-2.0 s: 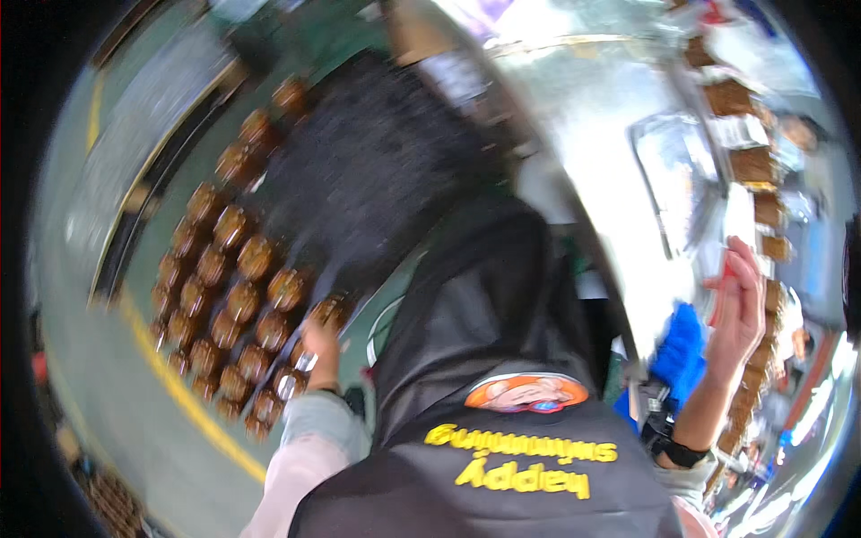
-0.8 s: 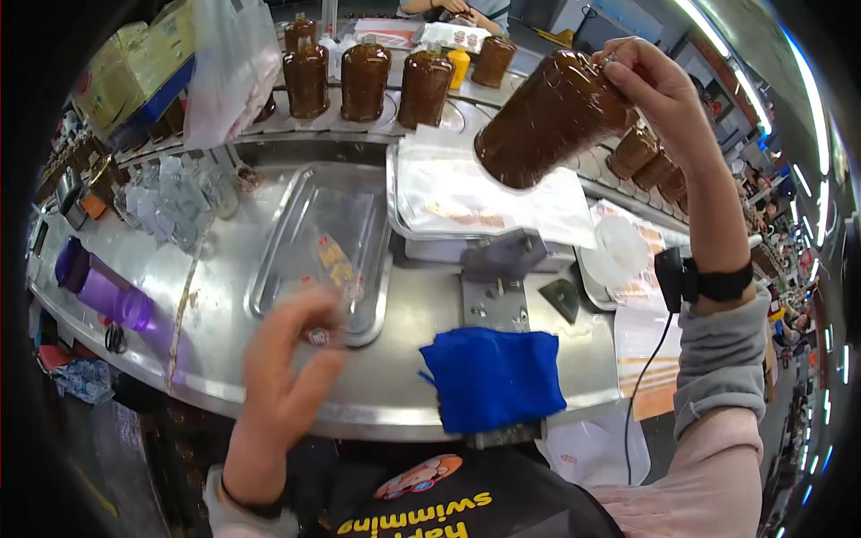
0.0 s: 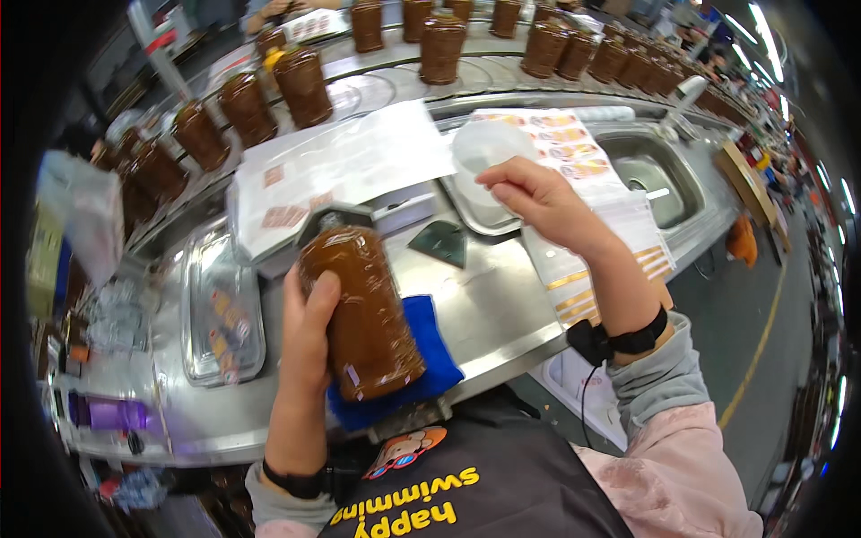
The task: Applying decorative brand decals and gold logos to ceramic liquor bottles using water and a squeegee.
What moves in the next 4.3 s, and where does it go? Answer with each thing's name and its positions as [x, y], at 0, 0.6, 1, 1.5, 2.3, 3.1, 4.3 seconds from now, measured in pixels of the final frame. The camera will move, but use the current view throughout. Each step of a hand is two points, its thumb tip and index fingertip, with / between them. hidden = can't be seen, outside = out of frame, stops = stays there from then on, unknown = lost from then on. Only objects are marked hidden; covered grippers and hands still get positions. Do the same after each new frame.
gold character brand decal: [587, 169] [602, 170] [543, 87] [500, 130] [342, 320] [335, 308] [335, 306]
left hand: [330, 277]/[329, 252] [323, 288]/[322, 256] [323, 282]/[327, 252] [330, 277]/[345, 249] [332, 317]/[313, 261] unknown
right hand: [495, 191]/[482, 181] [618, 164]/[627, 167] [553, 70]/[555, 77] [512, 155]/[511, 153] [363, 232]/[374, 210] [343, 246]/[366, 232] [341, 248]/[362, 234]

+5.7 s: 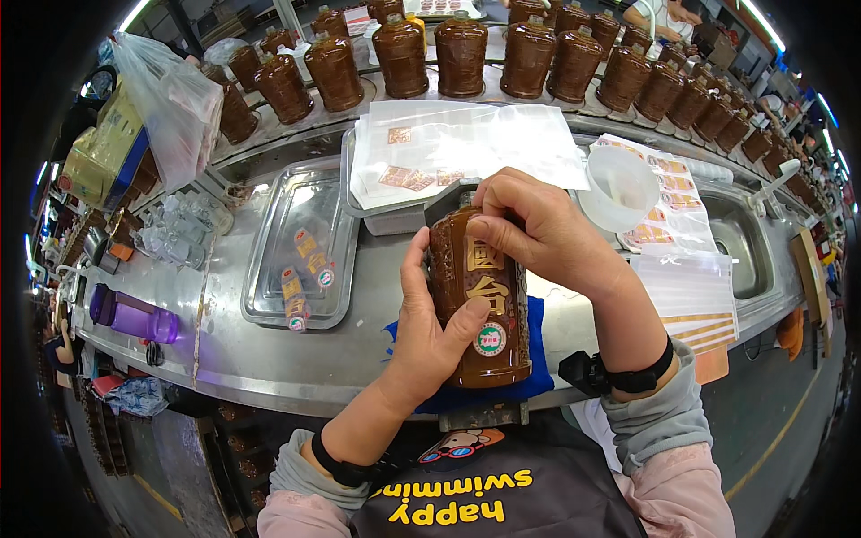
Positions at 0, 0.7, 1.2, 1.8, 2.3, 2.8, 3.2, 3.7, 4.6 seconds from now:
gold character brand decal: [487, 281] [625, 183] [614, 206] [572, 287] [488, 279] stops
left hand: [484, 298]/[427, 231] [457, 296]/[425, 233] [457, 293]/[426, 234] [430, 280]/[420, 223] [498, 316]/[435, 238] [491, 311]/[435, 236] unknown
right hand: [477, 226]/[502, 222] [631, 155]/[637, 153] [620, 189]/[617, 185] [598, 199]/[613, 191] [481, 225]/[505, 215] [479, 229]/[504, 221] [476, 229]/[502, 219] [480, 228]/[504, 220] [497, 203]/[503, 199]

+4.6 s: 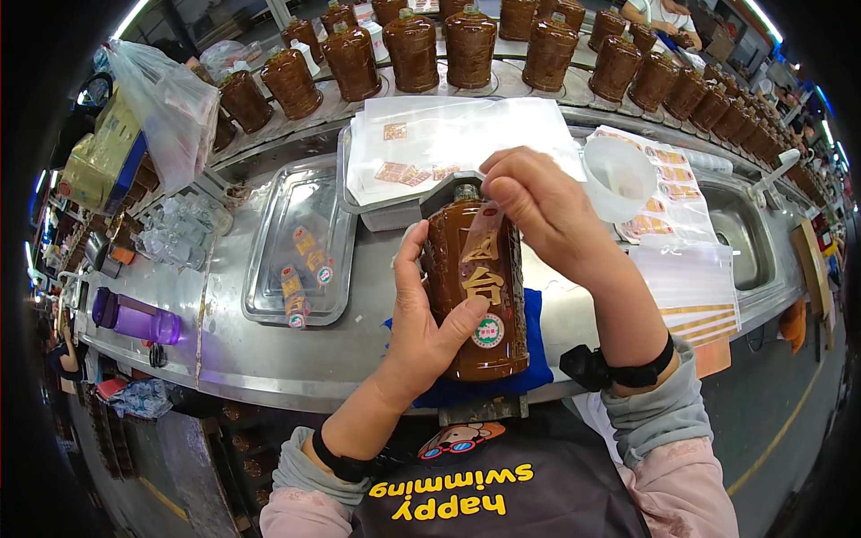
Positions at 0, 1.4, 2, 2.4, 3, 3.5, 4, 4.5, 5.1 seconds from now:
red squeegee: hidden [541, 290] hidden hidden hidden hidden hidden [541, 300] [563, 333]
left hand: [481, 300]/[427, 226] [467, 275]/[425, 220] [473, 285]/[423, 224] stops
right hand: [488, 196]/[494, 192] [507, 340]/[499, 284] [495, 226]/[491, 196] [486, 207]/[486, 197] [483, 215]/[492, 205] [479, 212]/[487, 204] [516, 255]/[505, 214] [513, 346]/[507, 295] [536, 331]/[539, 281]

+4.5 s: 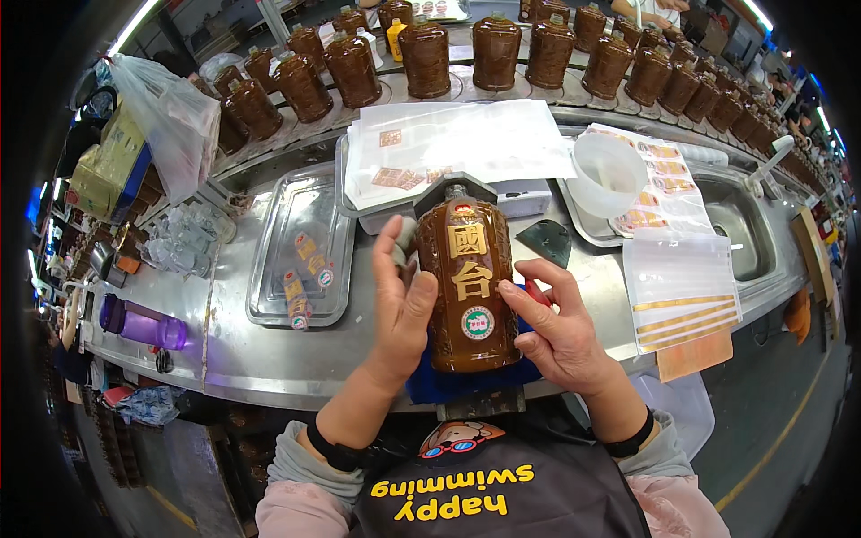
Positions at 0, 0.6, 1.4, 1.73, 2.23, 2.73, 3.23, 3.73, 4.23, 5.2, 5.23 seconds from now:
red squeegee: [535, 293] [559, 326] [528, 262] [548, 264] [523, 182] [524, 226] [515, 231] [520, 198] [524, 164] [491, 192] [493, 189]
left hand: [430, 272]/[404, 219] [495, 372]/[513, 303] [462, 367]/[452, 312] [471, 358]/[478, 289] [478, 377]/[487, 317] [453, 287]/[450, 231] [449, 284]/[444, 231] [473, 306]/[465, 234] [484, 295]/[486, 235] [461, 240]/[477, 212] [459, 233]/[476, 207]
right hand: [510, 339]/[502, 290] [532, 324]/[534, 275] [522, 245]/[525, 223] [541, 249]/[545, 230] [513, 184]/[518, 160] [526, 256]/[497, 218] [515, 264]/[480, 230] [533, 231]/[513, 192] [516, 177]/[500, 141] [473, 180]/[471, 175] [475, 179]/[473, 172]

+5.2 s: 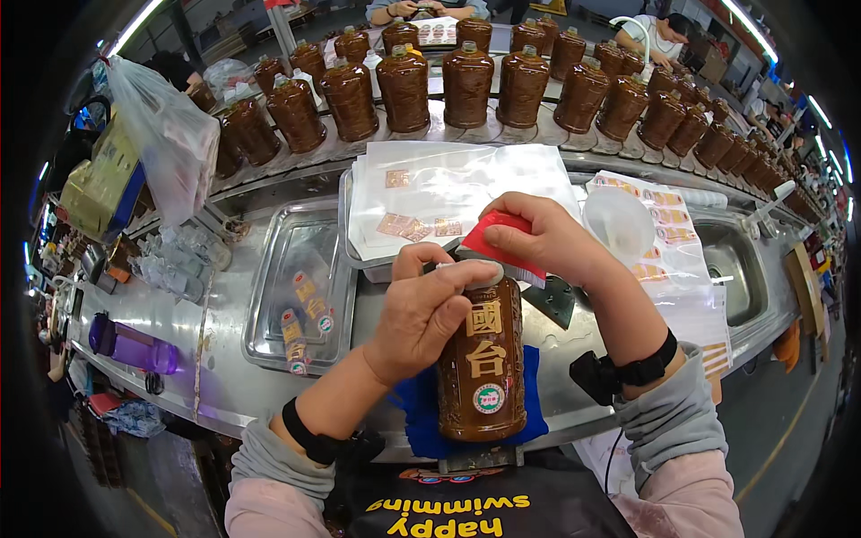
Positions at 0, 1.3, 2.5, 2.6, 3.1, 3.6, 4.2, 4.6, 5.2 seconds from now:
brown ceramic liquor bottle: [480, 351] [475, 352] [481, 352] [482, 350] [482, 355] [479, 348] [482, 350] [466, 341] [465, 338]
gold character brand decal: [486, 342] [482, 333] [480, 336] [481, 334] [484, 340] [481, 334] [483, 333] [458, 320] [451, 313]
red squeegee: [503, 246] [480, 404] [532, 344] [532, 343] [534, 346] [535, 342] [556, 315] [579, 373] [626, 371]
thin gold strip decal: [685, 361] [685, 361] [685, 361] [685, 361] [685, 361] [685, 361] [685, 361] [685, 361] [666, 356]
left hand: [473, 304]/[489, 272] [412, 377]/[416, 342] [491, 435]/[508, 390] [492, 445]/[508, 403] [491, 373]/[502, 328] [455, 379]/[465, 325] [477, 424]/[492, 367] [461, 410]/[414, 343] [454, 407]/[407, 337]
right hand: [487, 236]/[484, 225] [498, 403]/[484, 395] [536, 324]/[526, 318] [536, 322]/[525, 318] [532, 327]/[524, 326] [532, 325]/[523, 322] [542, 319]/[547, 304] [584, 384]/[581, 358] [668, 362]/[666, 344]

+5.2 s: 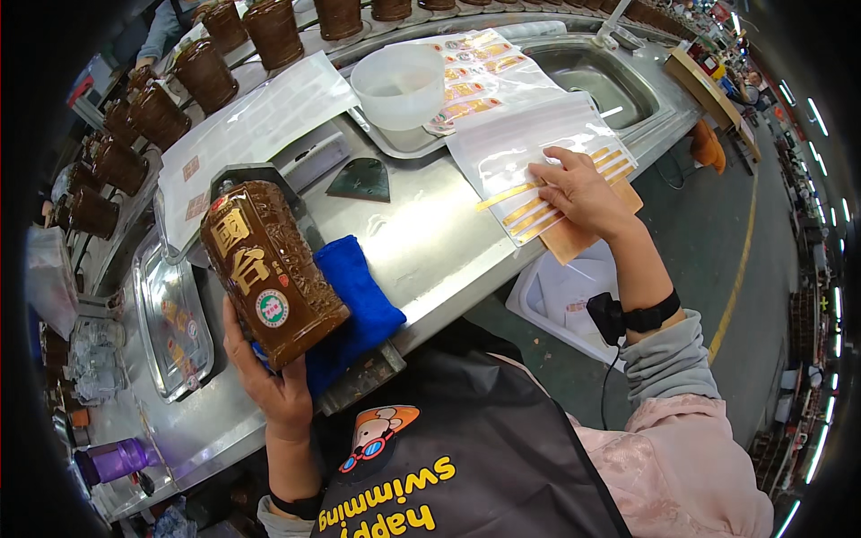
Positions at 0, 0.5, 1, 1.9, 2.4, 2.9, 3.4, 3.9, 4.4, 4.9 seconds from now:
red squeegee: [442, 208] [490, 183] [333, 270] hidden hidden hidden hidden hidden hidden hidden
thin gold strip decal: [538, 182] [439, 214] [311, 349] [312, 338] [320, 334] stops
left hand: [295, 346]/[227, 301] [329, 372]/[234, 306] [291, 363]/[290, 361] [291, 352]/[285, 356] [296, 349]/[286, 359] [295, 351]/[288, 361] [295, 352]/[288, 361] [297, 351]/[287, 361] stops
right hand: [554, 190]/[540, 173] [480, 233]/[477, 226] [346, 345]/[348, 326] [343, 319]/[358, 304] [353, 316]/[370, 301] [352, 316]/[367, 301] [354, 307]/[370, 298] [350, 306]/[367, 297] [353, 316]/[375, 300] [354, 317]/[376, 301]

